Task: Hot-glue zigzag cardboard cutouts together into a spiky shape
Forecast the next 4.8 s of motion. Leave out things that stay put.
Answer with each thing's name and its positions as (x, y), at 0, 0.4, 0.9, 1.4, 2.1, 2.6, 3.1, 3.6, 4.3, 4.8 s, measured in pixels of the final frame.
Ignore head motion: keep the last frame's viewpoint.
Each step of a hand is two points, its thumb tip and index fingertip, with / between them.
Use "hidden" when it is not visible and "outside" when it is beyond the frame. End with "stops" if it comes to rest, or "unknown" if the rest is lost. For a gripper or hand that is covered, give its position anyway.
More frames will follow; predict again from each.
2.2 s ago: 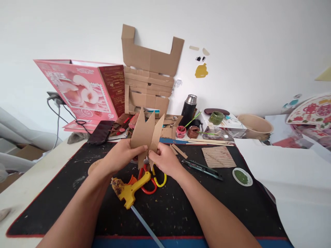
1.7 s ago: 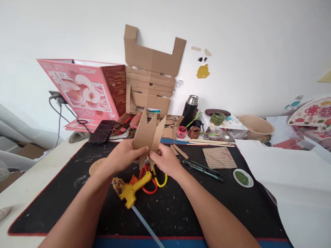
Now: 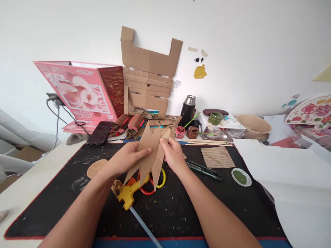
zigzag cardboard cutout: (151, 149) (148, 147) (149, 148) (154, 144) (161, 137) (156, 133) (147, 137) (149, 161) (154, 148) (147, 153)
left hand: (157, 151)/(154, 153) (155, 143)/(151, 144) (150, 142)/(144, 149) (151, 151)/(149, 151) (161, 163)/(164, 153) (151, 139)/(154, 141) (132, 137)/(134, 137) (142, 155)/(144, 155) (147, 140)/(151, 144) (151, 146)/(150, 147)
right hand: (159, 138)/(161, 146) (154, 141)/(154, 148) (153, 142)/(151, 147) (157, 138)/(154, 141) (170, 130)/(168, 136) (162, 132)/(162, 147) (154, 140)/(155, 146) (158, 138)/(154, 148) (157, 138)/(159, 147) (153, 141)/(159, 150)

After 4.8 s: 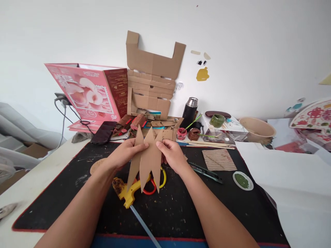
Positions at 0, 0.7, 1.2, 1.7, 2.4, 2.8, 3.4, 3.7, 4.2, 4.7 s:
zigzag cardboard cutout: (148, 153) (146, 159) (145, 159) (146, 158) (144, 159) (146, 155) (146, 152) (145, 152) (144, 154) (146, 149)
right hand: (155, 141)/(161, 150) (152, 146)/(154, 151) (152, 148)/(152, 152) (152, 145)/(154, 150) (149, 149)/(150, 152) (151, 147)/(150, 149) (152, 146)/(155, 150) (151, 148)/(153, 150) (150, 149)/(152, 152) (151, 147)/(153, 151)

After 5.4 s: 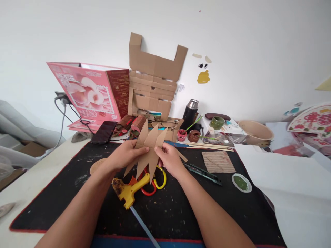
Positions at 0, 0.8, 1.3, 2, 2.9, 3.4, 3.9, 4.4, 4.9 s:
zigzag cardboard cutout: (147, 149) (147, 150) (150, 148) (148, 148) (150, 144) (149, 142) stops

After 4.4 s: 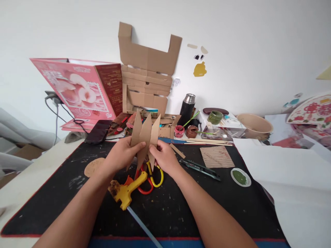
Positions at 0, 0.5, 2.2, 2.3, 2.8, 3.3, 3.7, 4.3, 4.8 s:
zigzag cardboard cutout: (145, 138) (143, 137) (146, 142) (148, 142) (152, 143) (154, 143) (157, 145) (155, 145) (153, 145)
right hand: (148, 146)/(148, 149) (147, 149)/(148, 153) (150, 144)/(151, 149) (151, 142)/(152, 148) (156, 142)/(161, 150) (161, 136)/(162, 144) (163, 138)/(166, 147) (158, 135)/(156, 143) (154, 141)/(151, 141)

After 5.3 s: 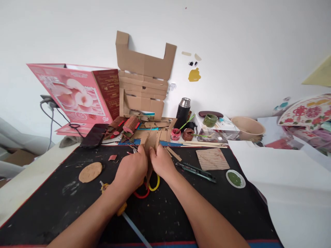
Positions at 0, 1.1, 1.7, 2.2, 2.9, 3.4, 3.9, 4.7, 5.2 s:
zigzag cardboard cutout: (149, 152) (153, 150) (152, 149) (153, 153) (156, 151) (156, 152) (158, 154) (156, 154) (150, 144)
left hand: (144, 156)/(144, 150) (153, 144)/(158, 142) (147, 141)/(159, 152) (153, 145)/(160, 156) (160, 153)/(161, 156) (162, 151)/(165, 150) (162, 154)/(165, 149) (161, 152)/(160, 156) (152, 145)/(148, 145)
right hand: (150, 147)/(150, 148) (151, 138)/(149, 138) (164, 132)/(149, 141) (170, 132)/(148, 135) (159, 132)/(152, 138) (161, 131)/(153, 137) (159, 132)/(155, 140) (163, 132)/(149, 137) (148, 141)/(148, 146)

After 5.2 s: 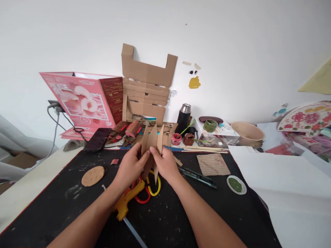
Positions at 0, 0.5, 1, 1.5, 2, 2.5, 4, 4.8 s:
zigzag cardboard cutout: (152, 149) (151, 152) (151, 154) (148, 156) (132, 153) (134, 153) (132, 151) (128, 149)
left hand: (153, 149)/(149, 150) (148, 146)/(145, 156) (150, 145)/(147, 153) (147, 144)/(158, 152) (131, 133)/(133, 138) (136, 137)/(137, 144) (141, 137)/(139, 144) (128, 133)/(133, 138)
right hand: (149, 145)/(149, 150) (149, 148)/(148, 155) (148, 148)/(147, 155) (143, 151)/(144, 159) (142, 151)/(141, 163) (143, 152)/(142, 164) (136, 162)/(140, 167) (138, 157)/(139, 165)

